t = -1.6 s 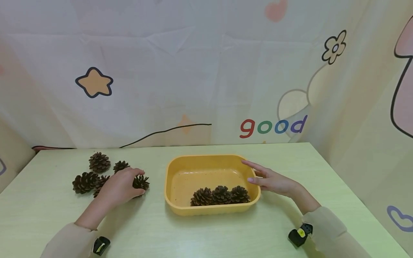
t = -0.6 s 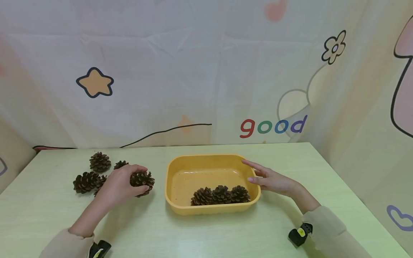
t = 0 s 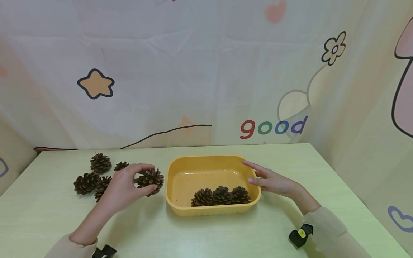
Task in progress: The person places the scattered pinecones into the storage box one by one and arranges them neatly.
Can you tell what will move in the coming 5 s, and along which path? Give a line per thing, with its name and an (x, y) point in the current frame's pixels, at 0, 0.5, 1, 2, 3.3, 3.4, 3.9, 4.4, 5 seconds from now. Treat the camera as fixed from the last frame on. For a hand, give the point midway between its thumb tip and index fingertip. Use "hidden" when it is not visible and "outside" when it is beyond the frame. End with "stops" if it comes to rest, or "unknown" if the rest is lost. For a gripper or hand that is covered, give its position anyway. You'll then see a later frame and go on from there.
brown pinecone: (151, 181) (164, 180) (177, 182) (182, 193) (186, 197) stops
left hand: (161, 173) (173, 173) (185, 174) (189, 186) (190, 189) (190, 189) (185, 184) (161, 178) (132, 180)

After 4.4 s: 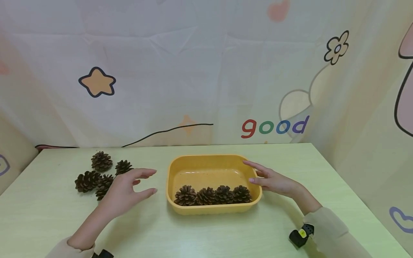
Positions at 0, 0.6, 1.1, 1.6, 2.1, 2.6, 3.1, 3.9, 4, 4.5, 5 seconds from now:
large brown pinecone: (105, 187) (105, 187) (105, 187) (108, 189) (108, 188) (108, 190) (111, 191) (115, 190) (118, 189) (138, 183) (160, 178)
left hand: (162, 177) (133, 179) (120, 179) (116, 176) (117, 176) (118, 177) (124, 178) (128, 177) (131, 176) (150, 172) (169, 169)

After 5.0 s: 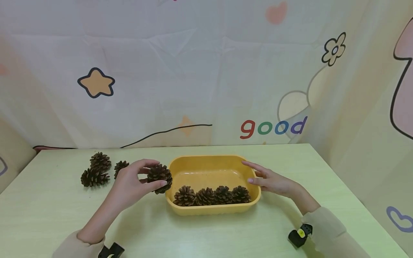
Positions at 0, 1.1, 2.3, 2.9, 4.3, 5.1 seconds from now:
large brown pinecone: (159, 178) (207, 172) (232, 174) (231, 178) (238, 177) (236, 177)
left hand: (169, 169) (212, 165) (234, 168) (232, 171) (235, 171) (203, 174)

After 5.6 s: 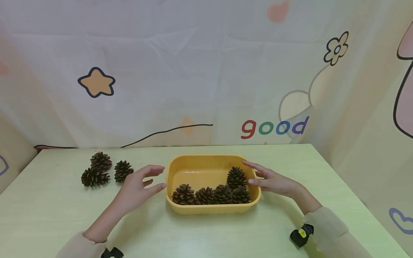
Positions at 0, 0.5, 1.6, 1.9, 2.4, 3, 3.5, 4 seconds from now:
small dark pinecone: (123, 171) (123, 171) (123, 171) (124, 171) (124, 172) (133, 174) (143, 174) (157, 171)
left hand: (171, 174) (146, 169) (133, 159) (132, 161) (134, 163) (143, 165) (151, 165) (164, 162)

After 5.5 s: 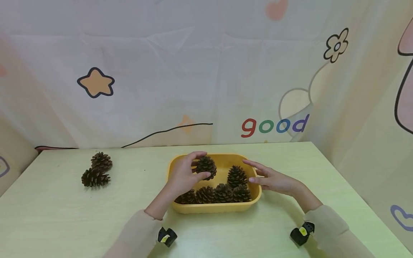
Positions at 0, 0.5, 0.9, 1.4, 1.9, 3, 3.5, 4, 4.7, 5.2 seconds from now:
small dark pinecone: (206, 168) (213, 169) (216, 171) (217, 173) (219, 175) stops
left hand: (211, 161) (218, 162) (221, 165) (221, 169) (222, 169) (223, 169) (207, 161) (175, 158) (134, 163) (115, 168)

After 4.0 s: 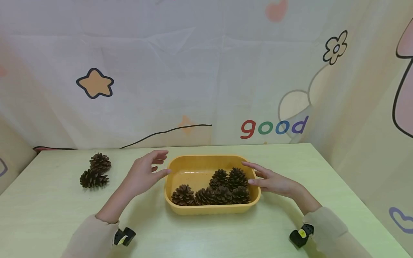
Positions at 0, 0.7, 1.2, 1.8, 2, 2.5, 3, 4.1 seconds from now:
elongated dark pinecone: (94, 179) (94, 179) (94, 179) (95, 179) (95, 178) (97, 181) (100, 179) (135, 175)
left hand: (174, 159) (133, 164) (114, 169) (109, 175) (109, 174) (109, 176) (114, 176) (147, 172)

